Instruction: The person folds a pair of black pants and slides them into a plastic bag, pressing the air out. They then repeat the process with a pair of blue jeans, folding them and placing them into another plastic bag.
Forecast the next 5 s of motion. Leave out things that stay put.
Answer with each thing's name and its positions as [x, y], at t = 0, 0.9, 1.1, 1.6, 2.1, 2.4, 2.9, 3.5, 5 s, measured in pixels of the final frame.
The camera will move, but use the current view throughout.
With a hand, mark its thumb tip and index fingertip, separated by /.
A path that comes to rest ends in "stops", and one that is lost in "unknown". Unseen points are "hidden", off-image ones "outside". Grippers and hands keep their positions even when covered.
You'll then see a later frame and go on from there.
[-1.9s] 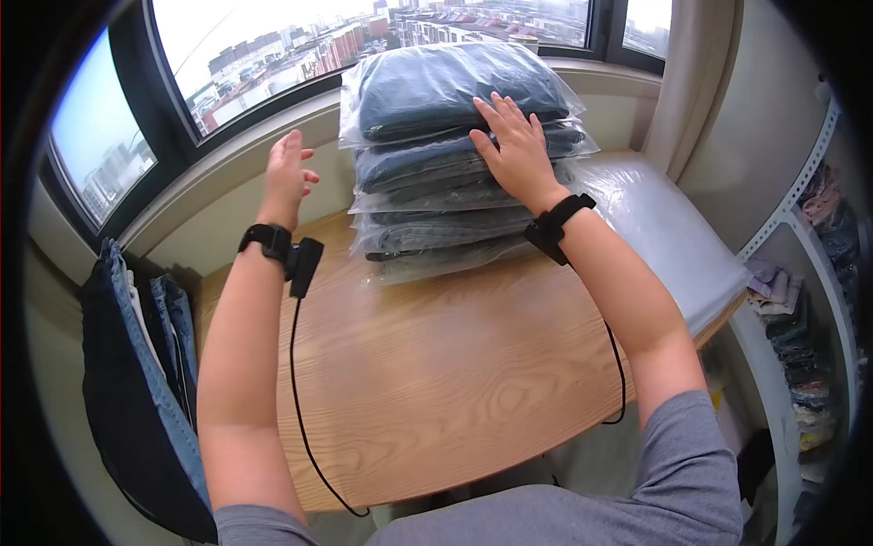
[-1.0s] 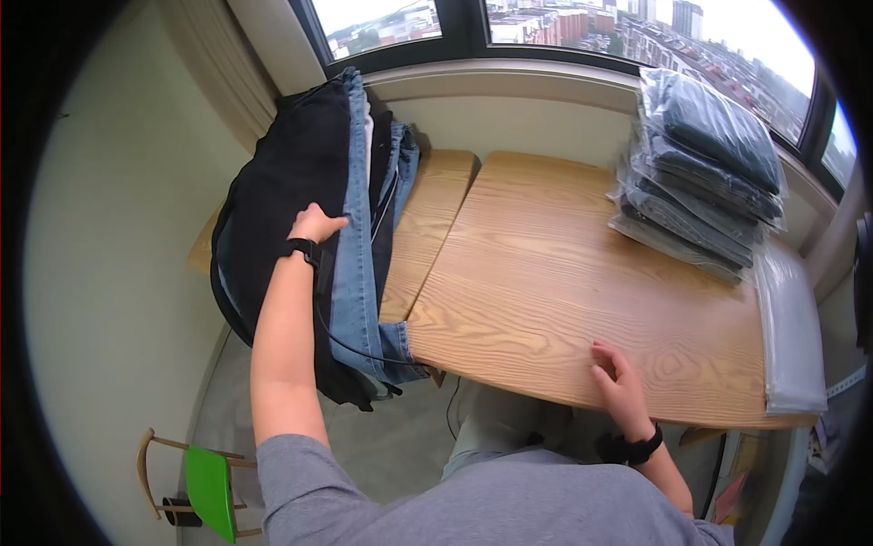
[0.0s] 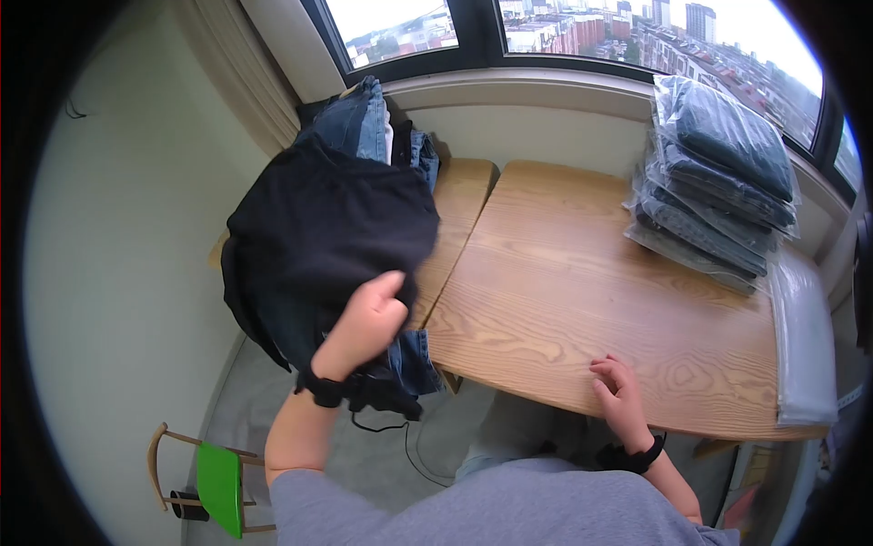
black pants: [327, 246] [390, 296] [387, 291] [382, 291] [337, 353] [349, 406] [350, 428] [332, 384] [355, 435]
left hand: [398, 303]/[401, 301] [313, 215]/[284, 189] [314, 218]/[285, 186] [312, 184]/[303, 185] [171, 370]/[170, 345] [158, 390]/[166, 379] [217, 482]/[220, 456] [243, 395]/[255, 385] [308, 448]/[307, 415]
right hand: [597, 386]/[596, 374] [596, 382]/[595, 370] [596, 382]/[596, 370] [584, 375]/[587, 361] [473, 308]/[529, 245] [463, 331]/[451, 305] [428, 379]/[422, 354] [319, 361]/[324, 365] [343, 463]/[334, 431]

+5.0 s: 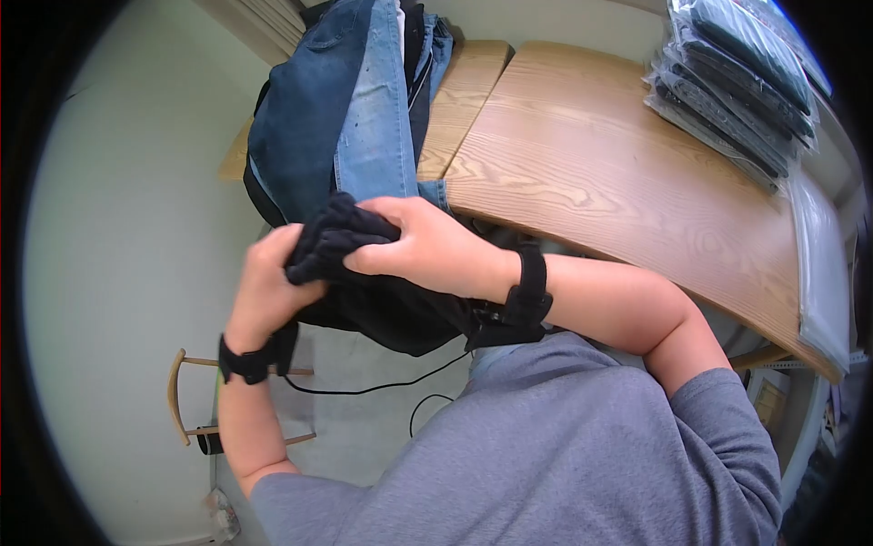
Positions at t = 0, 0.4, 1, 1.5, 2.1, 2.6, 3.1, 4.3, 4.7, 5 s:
black pants: [371, 284] [249, 228] [164, 245] [175, 321] [640, 278] [687, 177] [693, 217] [699, 223] [676, 196] [685, 182]
left hand: [316, 281]/[317, 238] [133, 187]/[125, 154] unknown
right hand: [355, 265]/[346, 239] [421, 246]/[413, 208] [438, 322]/[440, 259] [453, 286]/[454, 282] [838, 238]/[844, 218] [855, 289]/[857, 281] [824, 328]/[828, 325] [825, 313]/[815, 318] [850, 275]/[849, 268] [859, 284]/[860, 276]

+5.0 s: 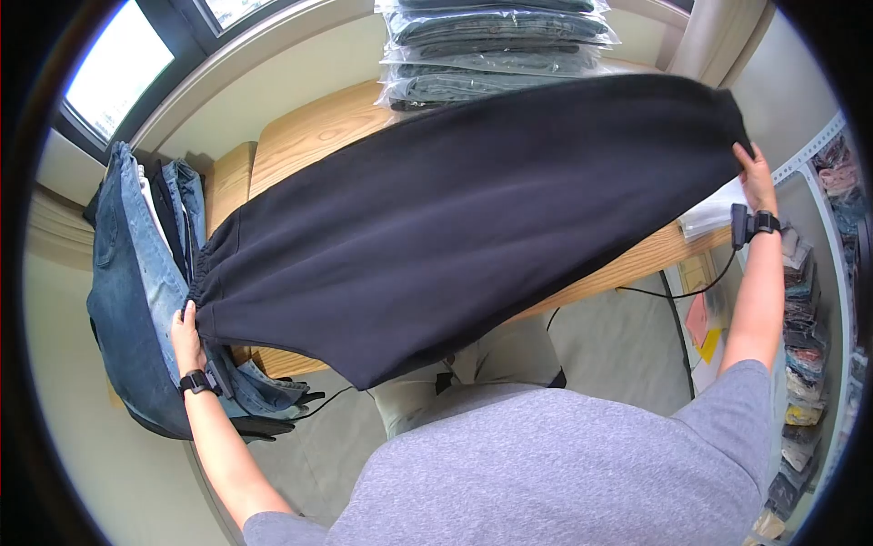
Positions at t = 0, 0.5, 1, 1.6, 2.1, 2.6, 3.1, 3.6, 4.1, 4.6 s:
black pants: [450, 225] [434, 244] [479, 247] [420, 256] [389, 277] [390, 257] [408, 246] [398, 246] [398, 251] [459, 236]
left hand: [186, 302]/[192, 305] [216, 315]/[223, 318] [207, 322]/[210, 323] [380, 381]/[401, 341] [329, 376]/[331, 333] [262, 347]/[265, 335] [264, 323]/[257, 333] [237, 362]/[229, 342] [222, 337]/[229, 325] [390, 303]/[396, 260]
right hand: [735, 145]/[732, 135] [698, 168]/[696, 177] [697, 180]/[690, 186] [470, 370]/[424, 338] [520, 316]/[493, 299] [559, 276]/[548, 258] [534, 231]/[551, 233] [533, 231]/[556, 232] [537, 231]/[559, 232] [545, 233]/[563, 234]

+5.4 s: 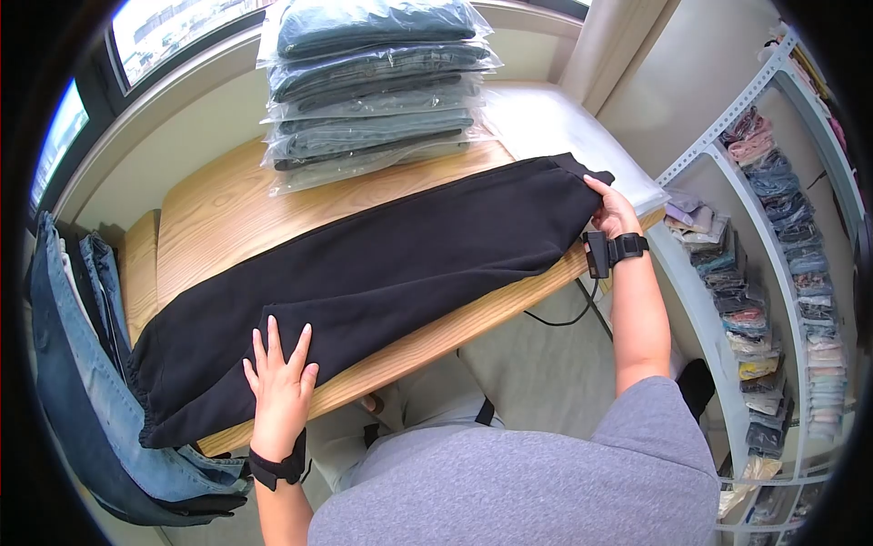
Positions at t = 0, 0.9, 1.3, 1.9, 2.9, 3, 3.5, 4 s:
black pants: [375, 273] [301, 313] [290, 318] [272, 333] [287, 307] [287, 289] [375, 275] [362, 280]
left hand: [310, 370]/[305, 332] [313, 370]/[304, 340] [313, 370]/[303, 340] [163, 452]/[165, 454] [89, 270]/[79, 248] [139, 189]/[113, 167] [297, 369]/[324, 306] [287, 379]/[327, 329]
right hand: [584, 177]/[582, 181] [330, 335]/[309, 294] [312, 335]/[295, 297] [314, 351]/[288, 312] [310, 347]/[292, 310] [310, 348]/[294, 310] [312, 365]/[299, 349] [470, 330]/[441, 285]

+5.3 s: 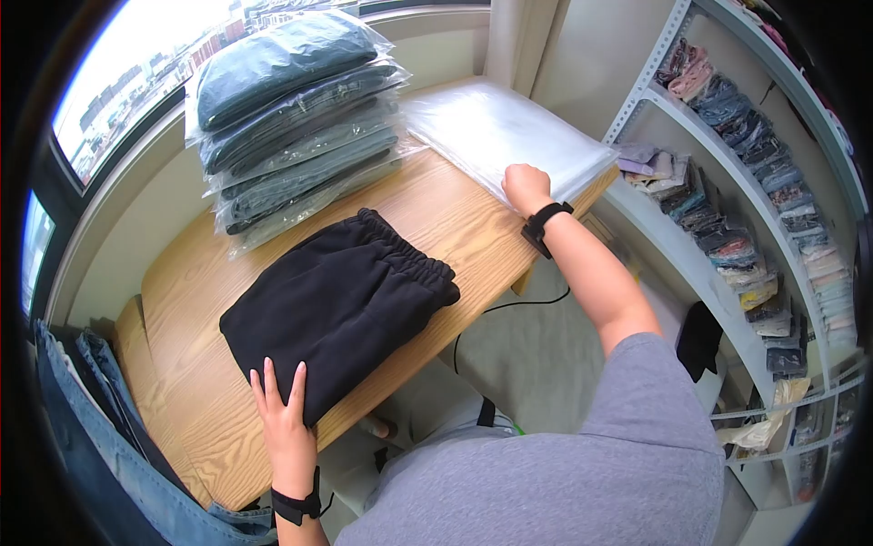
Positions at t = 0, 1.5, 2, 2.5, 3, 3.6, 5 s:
black pants: [338, 307] [338, 307] [338, 307] [338, 307] [335, 306] [445, 281] [290, 407]
clear plastic bag: [507, 139] [314, 289] [195, 357] [203, 369] [190, 402] [201, 389] [171, 382]
left hand: [298, 428]/[301, 368] [207, 310]/[203, 227] [129, 420]/[110, 399] [132, 423]/[125, 411] [206, 495]/[190, 469] [243, 473]/[238, 464] [224, 495]/[205, 484]
right hand: [510, 179]/[511, 184] [467, 368]/[462, 354] [347, 401]/[322, 390] [418, 338]/[407, 348] [362, 306]/[358, 303] [518, 255]/[480, 250] [259, 346]/[249, 380]

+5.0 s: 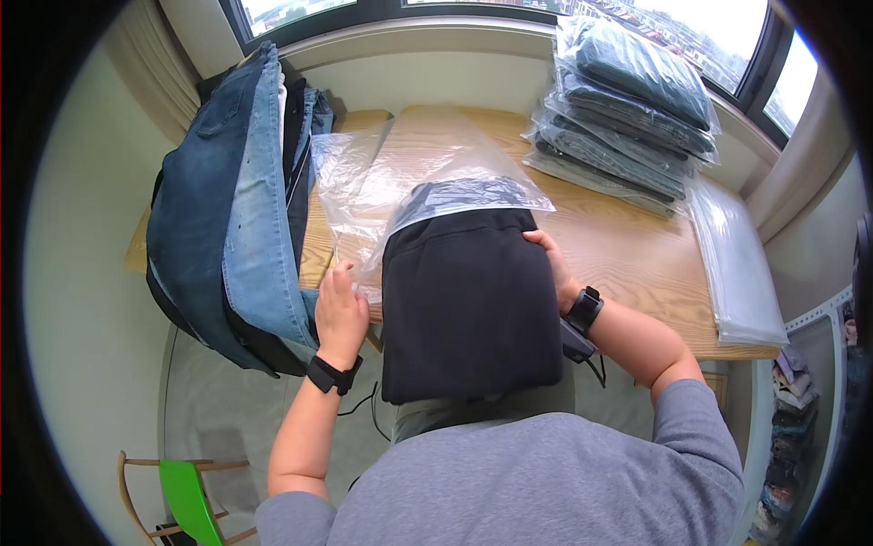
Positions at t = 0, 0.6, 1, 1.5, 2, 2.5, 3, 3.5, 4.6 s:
black pants: [471, 293] [466, 268] [454, 256] [455, 234] [447, 229] [440, 211] [444, 211] [434, 216] [408, 182]
clear plastic bag: [420, 184] [423, 198] [412, 190] [422, 194] [414, 202] [408, 201] [416, 194] [412, 197] [416, 241]
left hand: [353, 294]/[352, 270] [373, 314]/[374, 294] [369, 311]/[381, 287] [374, 310]/[378, 284] [371, 307]/[365, 305] [389, 300]/[383, 298] [392, 296]/[383, 294] [380, 308]/[379, 302] [391, 395]/[389, 391]
right hand: [527, 233]/[495, 245] [522, 216]/[501, 224] [487, 202]/[475, 208] [504, 185]/[491, 185] [441, 300]/[417, 271] [417, 266]/[408, 231] [482, 211]/[490, 201] [473, 201]/[471, 198] [431, 183]/[419, 187]

